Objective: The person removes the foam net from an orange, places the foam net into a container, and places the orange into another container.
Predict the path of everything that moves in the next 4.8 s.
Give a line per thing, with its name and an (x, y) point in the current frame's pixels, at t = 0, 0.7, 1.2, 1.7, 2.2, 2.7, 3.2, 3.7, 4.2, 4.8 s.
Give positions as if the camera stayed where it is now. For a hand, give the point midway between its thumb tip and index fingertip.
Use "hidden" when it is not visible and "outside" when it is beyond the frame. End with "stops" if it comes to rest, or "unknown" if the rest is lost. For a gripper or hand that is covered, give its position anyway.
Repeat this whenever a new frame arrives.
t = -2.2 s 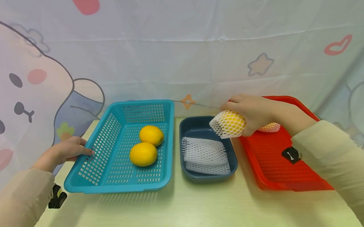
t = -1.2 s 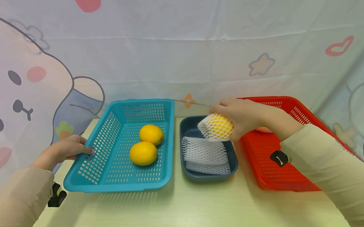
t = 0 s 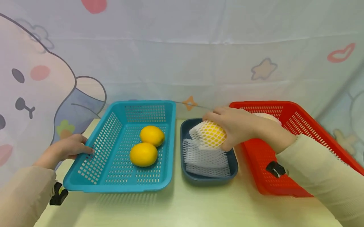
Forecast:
yellow-orange fruit: (213, 135) (212, 135) (212, 135) (211, 135) (210, 134) (209, 135) (208, 136) (206, 135) (206, 132) (202, 128)
white foam net: (208, 136) (207, 136) (207, 136) (206, 135) (205, 136) (204, 136) (204, 136) (204, 134) (202, 131) (200, 128)
left hand: (99, 149) (99, 146) (101, 141) (115, 132) (155, 136) (181, 139) (192, 137) (196, 130) (196, 130) (201, 129)
right hand: (210, 133) (209, 133) (208, 134) (207, 134) (206, 134) (205, 134) (205, 135) (204, 134) (203, 132) (200, 130)

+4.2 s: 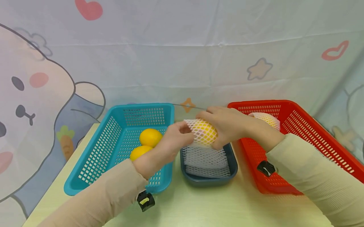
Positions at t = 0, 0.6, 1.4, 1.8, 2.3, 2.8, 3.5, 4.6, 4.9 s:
yellow-orange fruit: (204, 132) (200, 129) (201, 129) (201, 129) (200, 127) (199, 127) (196, 129) (191, 130) (189, 129)
left hand: (195, 131) (199, 130) (199, 130) (198, 130) (197, 126) (195, 125) (194, 125) (191, 125) (190, 125)
right hand: (201, 133) (198, 131) (197, 130) (198, 131) (200, 128) (203, 128) (204, 127) (206, 125) (207, 125)

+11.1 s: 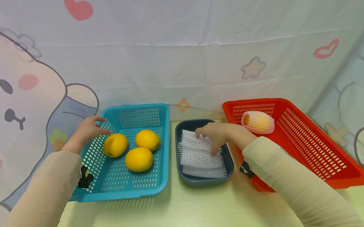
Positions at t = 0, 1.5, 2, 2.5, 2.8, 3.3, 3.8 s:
white foam net: (198, 141) (200, 135) (197, 131) stops
right hand: (200, 146) (208, 138) (213, 134) (225, 130) (231, 130) (239, 128) (244, 127)

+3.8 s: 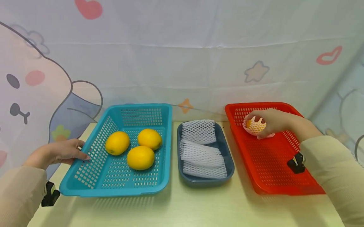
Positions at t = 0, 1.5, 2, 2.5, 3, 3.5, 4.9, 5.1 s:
yellow-orange fruit: (257, 125) (256, 124) (256, 125) (255, 124) (254, 124) (254, 124) (259, 113) (258, 110)
white foam net: (258, 125) (256, 124) (256, 125) (255, 124) (254, 124) (253, 124) (258, 113) (258, 110)
right hand: (246, 130) (249, 125) (250, 125) (252, 125) (250, 125) (250, 125) (256, 115) (255, 113)

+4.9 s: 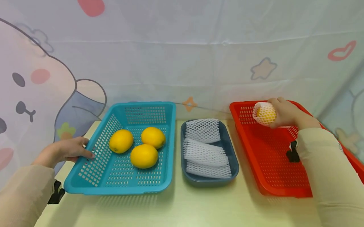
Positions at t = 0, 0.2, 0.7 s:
yellow-orange fruit: (266, 113) (265, 110) (260, 107)
white foam net: (265, 113) (264, 110) (259, 107)
right hand: (261, 114) (261, 112) (256, 108)

